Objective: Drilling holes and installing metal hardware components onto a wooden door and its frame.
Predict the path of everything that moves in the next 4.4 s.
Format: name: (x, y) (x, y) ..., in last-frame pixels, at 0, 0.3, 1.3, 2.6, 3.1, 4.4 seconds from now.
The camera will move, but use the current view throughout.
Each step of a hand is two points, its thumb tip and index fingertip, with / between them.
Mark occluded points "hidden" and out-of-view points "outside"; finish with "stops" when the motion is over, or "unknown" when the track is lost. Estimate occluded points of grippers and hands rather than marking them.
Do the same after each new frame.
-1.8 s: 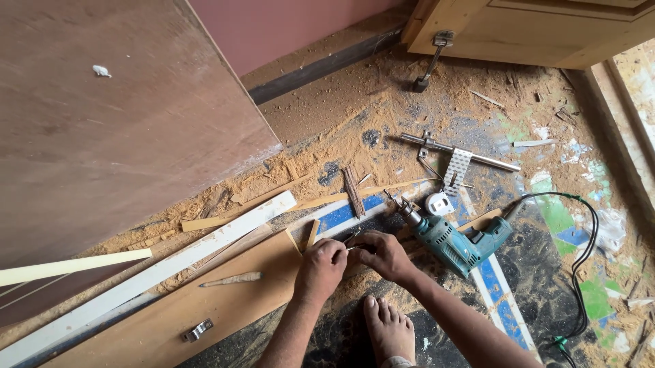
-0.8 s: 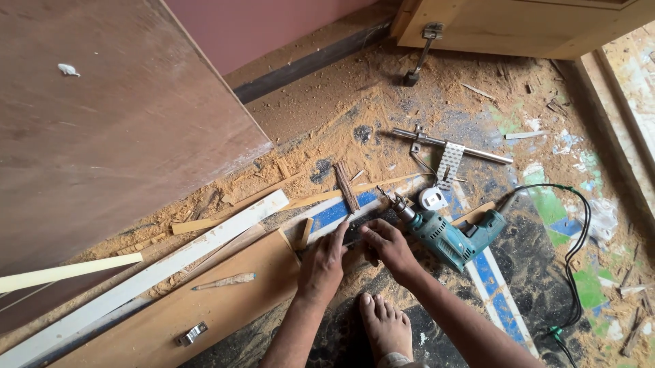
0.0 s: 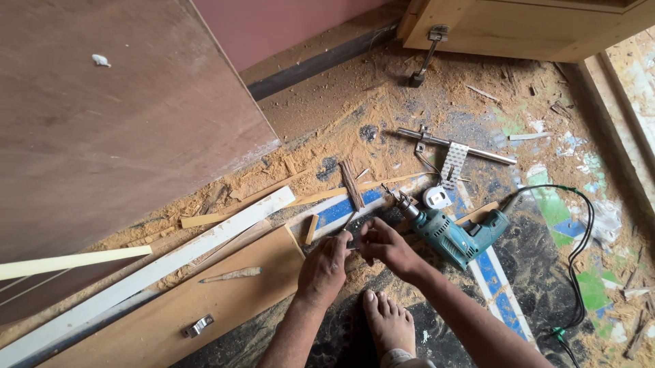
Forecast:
steel latch rod with hasp: (456, 149) (456, 149) (456, 149) (477, 154) (515, 171) (539, 171)
chrome latch bracket: (422, 139) (422, 139) (422, 139) (422, 139) hidden (441, 135)
small steel bolt: (354, 249) (354, 250) (354, 243) (380, 180) (426, 140) hidden
left hand: (343, 250)/(346, 235) (342, 252)/(346, 238) (344, 249)/(343, 238) (374, 205)/(369, 194) (414, 158)/(418, 152) unknown
right hand: (363, 241)/(362, 239) (363, 238)/(353, 238) (355, 255)/(346, 241) (458, 155)/(463, 138) (475, 181)/(478, 175) (451, 120)/(448, 130)

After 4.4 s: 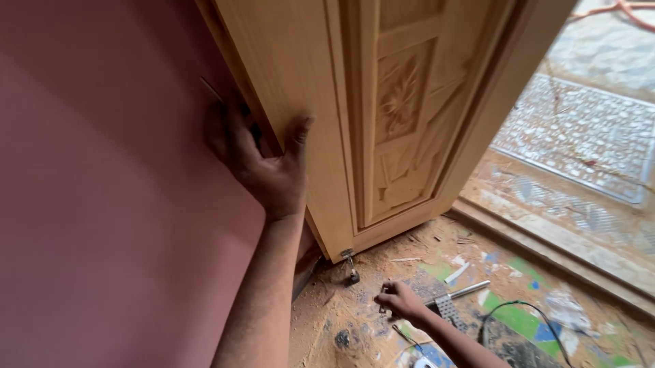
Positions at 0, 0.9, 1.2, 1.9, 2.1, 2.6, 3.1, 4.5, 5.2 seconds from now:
carved wooden door: (384, 112) outside outside outside outside outside outside outside outside
steel latch rod with hasp: (446, 301) hidden hidden (449, 265) stops
chrome latch bracket: (385, 298) (431, 285) (453, 279) (397, 291) hidden hidden hidden hidden hidden
small steel bolt: (211, 88) (245, 130) (292, 191) (356, 275) (370, 293) (262, 102) hidden hidden (362, 189)
left hand: (314, 124)/(233, 98) (320, 153)/(264, 142) (301, 168)/(289, 156) (379, 302)/(383, 301) (384, 328)/(377, 312) (346, 168)/(294, 133) (349, 143)/(307, 119) (364, 190)/(322, 183) (365, 211)/(368, 207)

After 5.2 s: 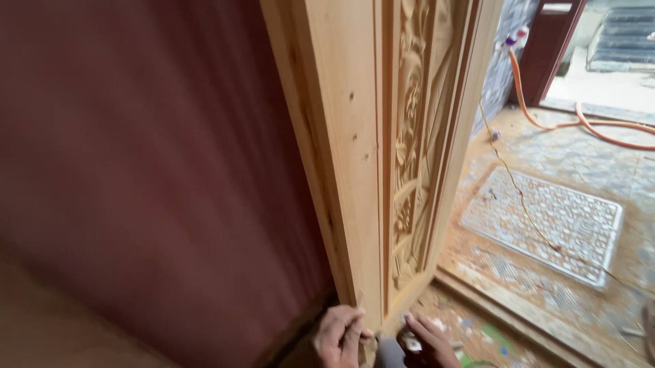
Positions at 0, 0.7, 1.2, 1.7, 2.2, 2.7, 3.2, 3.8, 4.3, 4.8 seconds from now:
carved wooden door: (384, 148) (384, 148) (384, 148) (384, 148) (384, 148) (366, 185) (357, 218) (370, 169) stops
chrome latch bracket: hidden (389, 327) (408, 291) (379, 125) (369, 126) (358, 132) (349, 158) hidden hidden hidden
small steel bolt: (359, 301) (391, 315) hidden hidden hidden (359, 127) hidden hidden hidden hidden
left hand: (359, 320)/(363, 317) (391, 315)/(393, 306) (383, 287)/(399, 278) (366, 104)/(378, 125) (368, 107)/(374, 129) (372, 117)/(334, 50) (351, 116)/(291, 62) (305, 311)/(293, 293) outside outside

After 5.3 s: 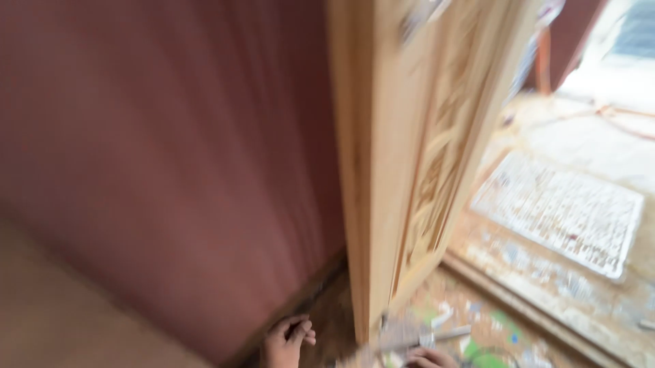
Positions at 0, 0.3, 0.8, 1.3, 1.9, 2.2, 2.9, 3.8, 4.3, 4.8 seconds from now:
carved wooden door: (414, 153) (414, 153) (414, 153) (414, 153) (414, 153) (414, 153) (414, 153) (414, 153) (414, 153) (549, 92)
chrome latch bracket: (420, 18) (420, 18) (420, 18) (432, 90) (438, 93) (408, 90) hidden hidden hidden hidden
small steel bolt: (406, 321) (455, 214) (385, 105) (382, 116) (390, 115) (381, 111) hidden hidden hidden hidden
left hand: (306, 322)/(307, 318) (314, 205)/(311, 213) (328, 101)/(333, 89) (343, 114)/(352, 102) (345, 115)/(359, 106) (336, 116)/(349, 106) (320, 347)/(320, 340) outside outside (378, 303)/(377, 300)
right hand: (410, 355)/(410, 355) (459, 222)/(453, 222) (402, 111)/(406, 106) (390, 126)/(399, 115) (396, 120)/(427, 68) (385, 116)/(392, 62) outside outside (467, 317)/(517, 287) (457, 241)/(506, 215)

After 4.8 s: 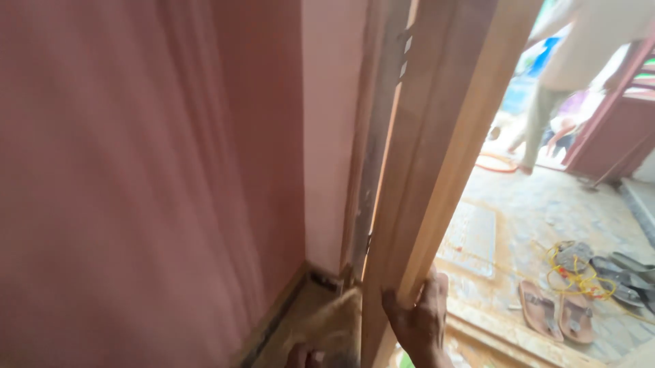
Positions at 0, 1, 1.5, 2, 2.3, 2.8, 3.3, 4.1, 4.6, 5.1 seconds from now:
carved wooden door: (445, 164) (431, 172) (433, 159) (429, 165) (419, 172) (426, 175) (427, 176) (426, 179) (423, 183) (417, 188)
left hand: (319, 364)/(318, 361) (405, 161)/(406, 162) (407, 165)/(409, 163) (408, 163)/(409, 162) (387, 139)/(395, 140) (419, 138)/(416, 134) (420, 137)/(421, 131) (419, 133)/(419, 131) (353, 192)/(359, 205) (343, 236)/(346, 232)
right hand: (389, 285)/(423, 255) (414, 207)/(440, 177) (412, 211)/(438, 181) (412, 213)/(437, 181) (423, 212)/(506, 151) (424, 201)/(469, 133) (422, 203)/(467, 135) (422, 205)/(466, 136) (425, 205)/(467, 137) (419, 201)/(449, 168)

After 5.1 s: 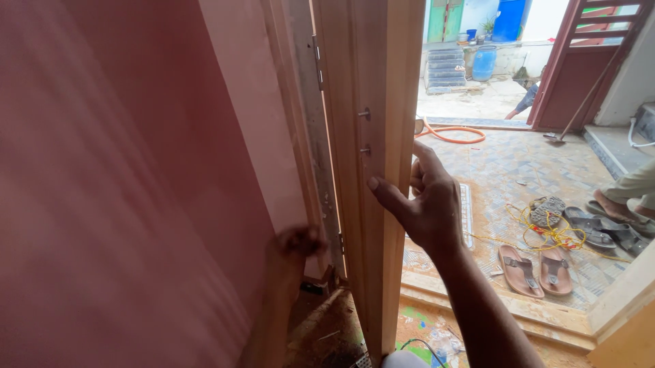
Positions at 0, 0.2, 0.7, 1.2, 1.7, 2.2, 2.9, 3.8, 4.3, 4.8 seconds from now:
left hand: (314, 234)/(317, 229) (336, 169)/(335, 159) (359, 154)/(357, 145) (361, 156)/(357, 139) (351, 158)/(337, 146) (336, 156)/(323, 134) (347, 166)/(328, 135) (353, 160)/(356, 145) (348, 167)/(353, 157) (343, 170)/(349, 167)
right hand: (375, 181)/(399, 141) (374, 183)/(386, 147) (375, 186)/(386, 144) (376, 185)/(385, 146) (373, 186)/(383, 146) (373, 187)/(384, 147) (373, 190)/(382, 152) (373, 191)/(382, 154) (371, 193)/(379, 158) (369, 195)/(377, 155)

